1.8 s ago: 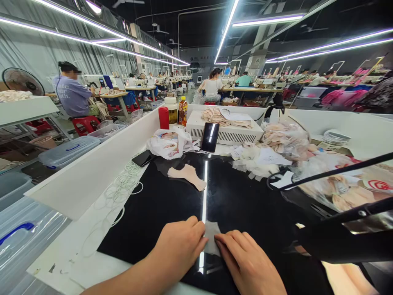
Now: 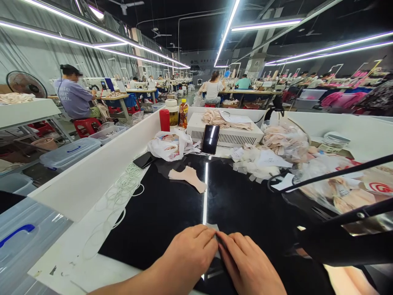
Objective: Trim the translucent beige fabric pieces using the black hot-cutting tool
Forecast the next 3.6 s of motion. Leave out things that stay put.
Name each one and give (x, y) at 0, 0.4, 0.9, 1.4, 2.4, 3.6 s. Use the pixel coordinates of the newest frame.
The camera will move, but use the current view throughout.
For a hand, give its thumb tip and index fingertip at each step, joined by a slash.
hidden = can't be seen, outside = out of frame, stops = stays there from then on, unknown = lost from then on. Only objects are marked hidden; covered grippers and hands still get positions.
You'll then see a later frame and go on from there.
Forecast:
black hot-cutting tool: (353, 238) (353, 238) (353, 238) (334, 199) (275, 189) (262, 188)

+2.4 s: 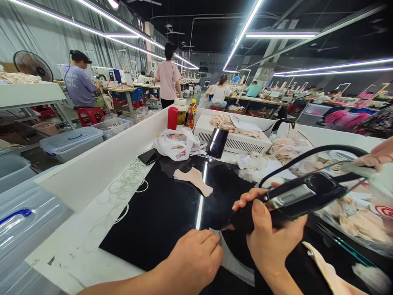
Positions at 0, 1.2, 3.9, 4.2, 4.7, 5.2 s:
black hot-cutting tool: (289, 202) (274, 198) (352, 261) (353, 263) (370, 269) (373, 267)
right hand: (250, 196)/(275, 190) (244, 195)/(264, 189) (322, 259)/(338, 243) (317, 260)/(340, 245) (320, 261)/(338, 242) (321, 263)/(344, 246)

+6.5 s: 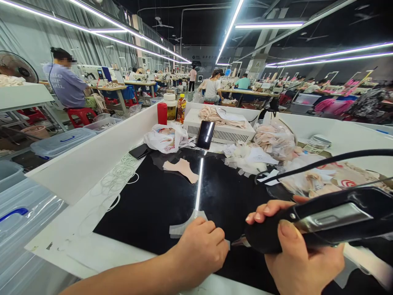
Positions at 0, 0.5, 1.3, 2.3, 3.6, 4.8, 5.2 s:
black hot-cutting tool: (324, 220) (312, 216) (305, 224) (233, 195) (224, 198) (222, 200) (219, 195)
left hand: (220, 241)/(216, 254) (220, 241)/(218, 256) (223, 255)/(218, 253) (169, 227)/(173, 227) (171, 229)/(170, 236) (166, 231)/(168, 238) (167, 237)/(169, 238)
right hand: (274, 214)/(292, 201) (268, 210)/(287, 198) (269, 212)/(289, 197) (203, 196)/(219, 184) (193, 200)/(211, 187) (192, 201)/(209, 188) (191, 197)/(206, 185)

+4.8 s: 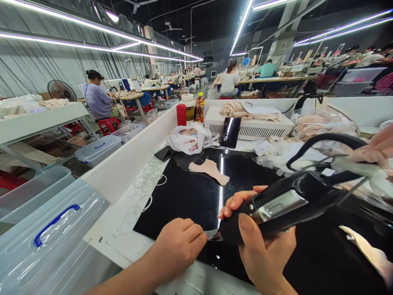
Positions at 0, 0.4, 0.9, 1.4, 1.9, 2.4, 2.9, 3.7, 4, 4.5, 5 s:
black hot-cutting tool: (278, 206) (273, 201) (270, 200) (273, 203) (289, 187) (324, 189) (290, 194) (283, 194) (280, 193) (285, 192) (295, 193)
left hand: (202, 234)/(204, 242) (204, 241)/(206, 242) (210, 242)/(206, 247) (200, 238)/(203, 238) (199, 236)/(212, 238) (219, 228)/(230, 217) (221, 247)/(242, 219) (221, 250)/(243, 217) (220, 253)/(243, 217) (218, 255)/(242, 219) (216, 258)/(240, 219)
right hand: (238, 207)/(255, 192) (236, 201)/(253, 189) (231, 200)/(249, 190) (234, 204)/(251, 190) (244, 192)/(264, 180) (268, 187)/(297, 173) (257, 185)/(280, 172) (257, 189)/(282, 171) (249, 187)/(275, 172) (252, 189)/(269, 176) (249, 194)/(264, 180)

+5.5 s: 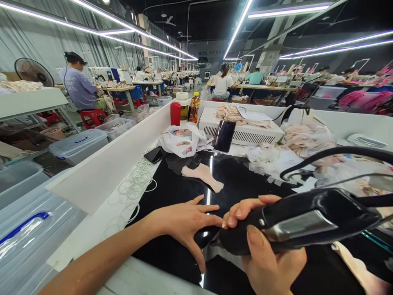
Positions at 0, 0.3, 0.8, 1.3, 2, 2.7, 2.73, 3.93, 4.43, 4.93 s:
translucent mesh fabric piece: (220, 252) (220, 252) (220, 252) (215, 227) (216, 235) (217, 237) (217, 237) (217, 237) (217, 237) (227, 242)
black hot-cutting tool: (299, 223) (300, 233) (321, 226) (344, 218) (315, 211) (303, 213) (303, 213) (293, 248) (295, 254) (308, 251)
left hand: (207, 277)/(234, 228) (207, 278)/(235, 230) (207, 263)/(222, 242) (195, 194)/(197, 200) (222, 284)/(228, 228) (222, 286)/(230, 229) (223, 286)/(230, 229) (225, 283)/(231, 229) (226, 280)/(231, 227) (221, 239)/(220, 244)
right hand: (245, 220)/(261, 203) (247, 235)/(259, 209) (270, 221)/(281, 198) (283, 209)/(304, 194) (260, 205)/(282, 192) (259, 205)/(279, 193) (260, 206)/(280, 194) (274, 242)/(289, 216) (276, 251)/(293, 223) unknown

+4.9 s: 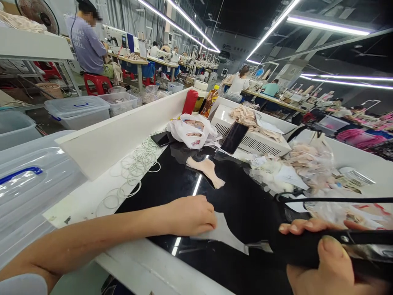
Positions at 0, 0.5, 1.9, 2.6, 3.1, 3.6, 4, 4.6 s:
translucent mesh fabric piece: (220, 232) (220, 240) (225, 234) (225, 234) (222, 232) (218, 233) stops
black hot-cutting tool: (311, 254) (327, 253) (352, 253) (343, 264) (382, 263) (356, 240) (357, 241) (360, 242)
left hand: (213, 228)/(210, 233) (214, 249)/(222, 244) (213, 260)/(227, 245) (210, 269)/(227, 244) (219, 260)/(218, 238) (218, 261)/(230, 234) (215, 263)/(229, 234) (214, 260)/(228, 234)

